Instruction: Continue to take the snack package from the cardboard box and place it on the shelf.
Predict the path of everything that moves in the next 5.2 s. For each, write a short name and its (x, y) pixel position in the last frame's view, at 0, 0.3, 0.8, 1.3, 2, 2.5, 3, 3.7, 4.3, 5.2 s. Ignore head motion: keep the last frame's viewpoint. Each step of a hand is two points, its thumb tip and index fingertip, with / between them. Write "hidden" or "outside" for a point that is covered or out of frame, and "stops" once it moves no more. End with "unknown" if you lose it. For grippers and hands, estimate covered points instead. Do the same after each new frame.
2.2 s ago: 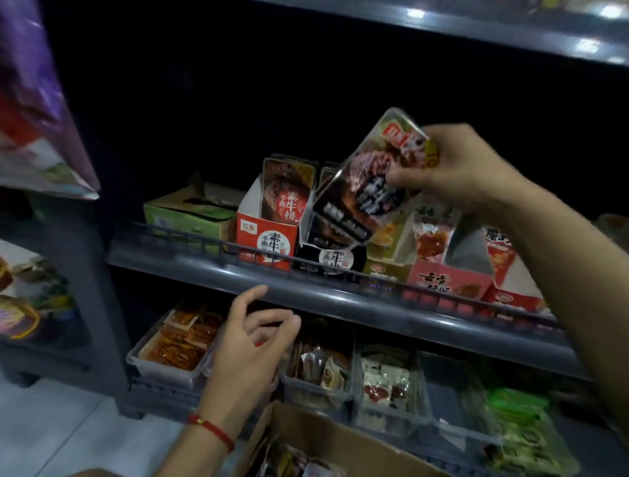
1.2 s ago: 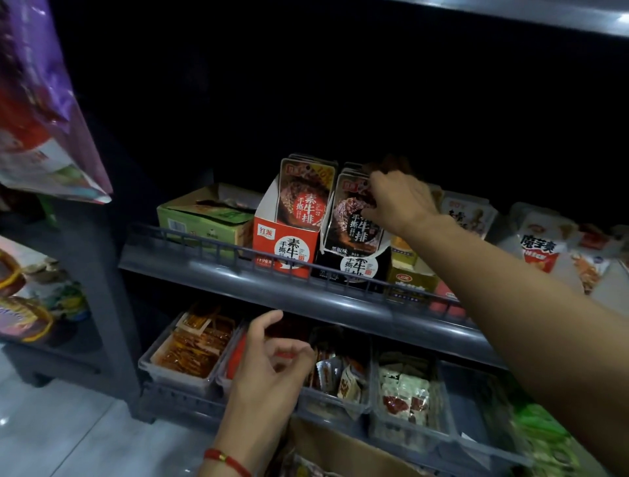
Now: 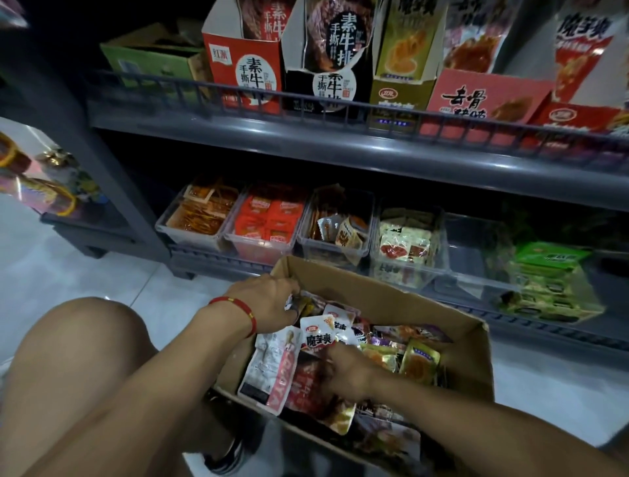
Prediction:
red vegetarian steak packet: (313, 388) (359, 332) (418, 289) (400, 309) outside (260, 1) (254, 3) (266, 2) stops
white and pink snack packet: hidden hidden (345, 288) (355, 258) (237, 161) (184, 145) (204, 146) (396, 97) (481, 39) (487, 18)
left hand: (297, 310)/(298, 291) (318, 316)/(314, 283) (338, 299)/(347, 282) (365, 286)/(364, 272) (235, 164)/(234, 145) (175, 145)/(174, 123) (188, 146)/(189, 120) (251, 152)/(273, 172) (294, 177)/(304, 185) (297, 253)/(304, 245)
right hand: (323, 389)/(319, 378) (365, 346)/(360, 327) (424, 301)/(419, 286) (421, 310)/(415, 280) outside outside outside (417, 52)/(414, 51) outside (431, 49)/(431, 43)

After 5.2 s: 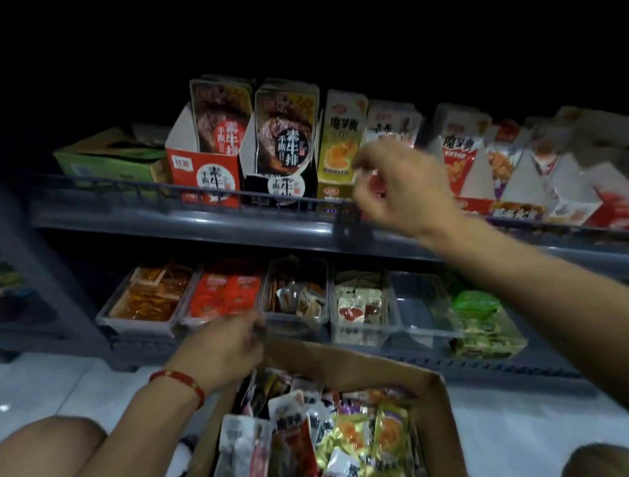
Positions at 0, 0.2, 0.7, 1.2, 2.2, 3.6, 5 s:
red and white konjac packet: (294, 431) (294, 431) (287, 449) (332, 390) (453, 283) (460, 159) (460, 159)
black vegetarian steak packet: hidden hidden hidden (296, 413) (329, 334) (317, 307) (285, 141)
left hand: (261, 341)/(267, 331) (265, 401)/(273, 375) (260, 412)/(267, 385) (326, 419)/(315, 367) (342, 320)/(321, 282) (312, 307)/(292, 274) (223, 260)/(203, 238)
right hand: (359, 176)/(358, 168) (306, 361)/(317, 358) (296, 434)/(297, 423) (339, 366)/(329, 357) (483, 278)/(489, 259) (353, 310)/(358, 295) (297, 112)/(304, 89)

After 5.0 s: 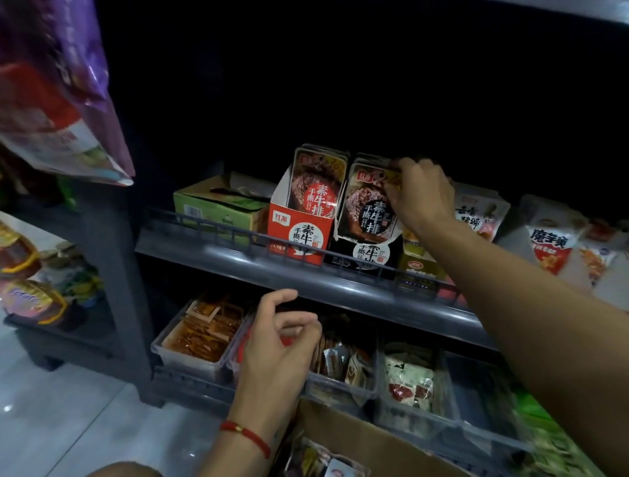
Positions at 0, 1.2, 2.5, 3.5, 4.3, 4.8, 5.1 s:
white and pink snack packet: outside outside (408, 401) (421, 397) (443, 363) (527, 211) (482, 233)
red and white konjac packet: hidden hidden (572, 339) (552, 252) (582, 270) stops
left hand: (316, 316)/(300, 291) (304, 451)/(313, 434) (374, 412)/(380, 380) (385, 387)/(379, 357) (363, 341)/(385, 380) (355, 362)/(359, 363) (355, 366)/(358, 365)
right hand: (391, 183)/(400, 164) outside (585, 326)/(598, 298) (561, 238)/(566, 205) (456, 352)/(444, 341) (526, 194)/(529, 185) (477, 221)/(481, 206)

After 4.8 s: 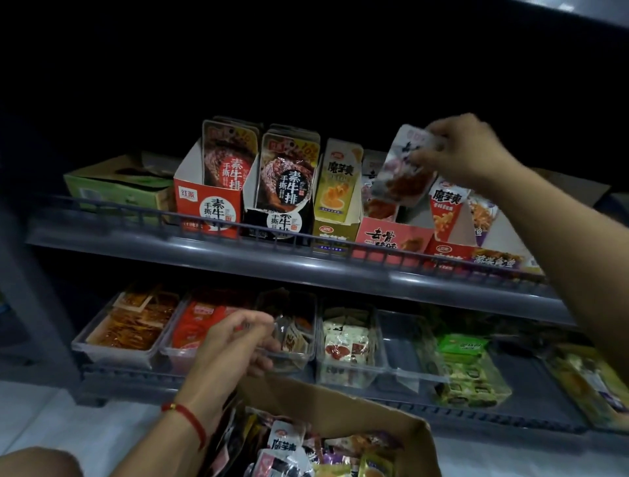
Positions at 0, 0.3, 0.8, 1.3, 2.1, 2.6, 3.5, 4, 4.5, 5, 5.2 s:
white and pink snack packet: (408, 165) (384, 192) (383, 191) (383, 192) (385, 191) (384, 191) (384, 187) (386, 193) stops
green and white snack packet: hidden hidden hidden hidden hidden hidden hidden hidden hidden (328, 453) (312, 404)
black vegetarian steak packet: hidden hidden hidden hidden hidden hidden hidden hidden hidden outside (323, 443)
left hand: (270, 322)/(274, 322) (271, 326)/(275, 325) (274, 332)/(276, 326) (275, 344)/(277, 332) (280, 351)/(282, 336) (280, 352)/(282, 336) (279, 355)/(284, 339) outside/(307, 446) outside/(309, 465) (317, 457)/(315, 431) (303, 420)/(297, 399)
right hand: (413, 151)/(416, 143) (382, 182)/(387, 167) (389, 167)/(390, 152) (398, 167)/(400, 147) (408, 173)/(407, 157) (397, 172)/(400, 158) (403, 165)/(396, 140) (353, 469)/(345, 453) outside (350, 444)/(345, 441) (365, 433)/(358, 414)

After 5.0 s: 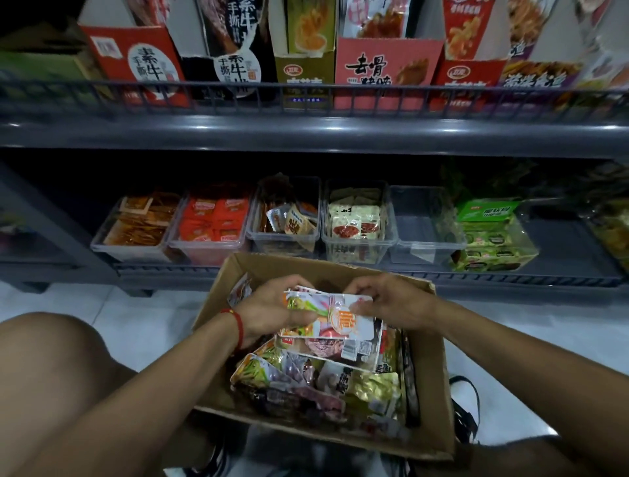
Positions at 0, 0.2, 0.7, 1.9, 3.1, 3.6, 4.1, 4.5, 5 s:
purple and white snack packet: hidden (362, 322) (334, 261) outside outside stops
green and white snack packet: (327, 315) (310, 276) (284, 286) (311, 221) (310, 211) (334, 206) outside outside outside
black vegetarian steak packet: (334, 349) (322, 307) (310, 309) (315, 193) (309, 248) (332, 248) (436, 139) (435, 113) (415, 124)
left hand: (316, 318)/(315, 299) (300, 290)/(295, 273) (299, 278)/(296, 266) (306, 236)/(293, 199) (304, 224)/(286, 194) (332, 225)/(310, 185) (451, 148)/(464, 83) (448, 87)/(450, 5) (420, 96)/(419, 51)
right hand: (349, 307)/(345, 304) (361, 296)/(356, 281) (355, 268)/(353, 256) outside (339, 211)/(320, 156) (365, 192)/(370, 175) outside outside outside

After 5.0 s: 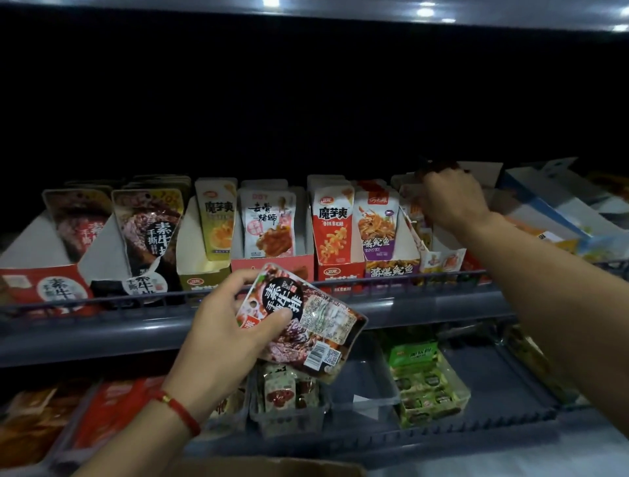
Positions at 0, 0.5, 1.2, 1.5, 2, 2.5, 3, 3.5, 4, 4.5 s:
black vegetarian steak packet: (302, 321) (254, 333) (169, 295) (122, 189) (164, 232) (155, 228) stops
left hand: (287, 315)/(281, 283) (223, 325)/(216, 303) (95, 364)/(103, 344) (30, 342)/(16, 325) (28, 367)/(14, 342) (89, 425)/(110, 388) outside outside outside outside
right hand: (429, 195)/(430, 186) (244, 409)/(255, 308) (129, 264)/(133, 228) (99, 146)/(95, 143) (151, 207)/(156, 193) (123, 231)/(106, 214) outside outside outside outside

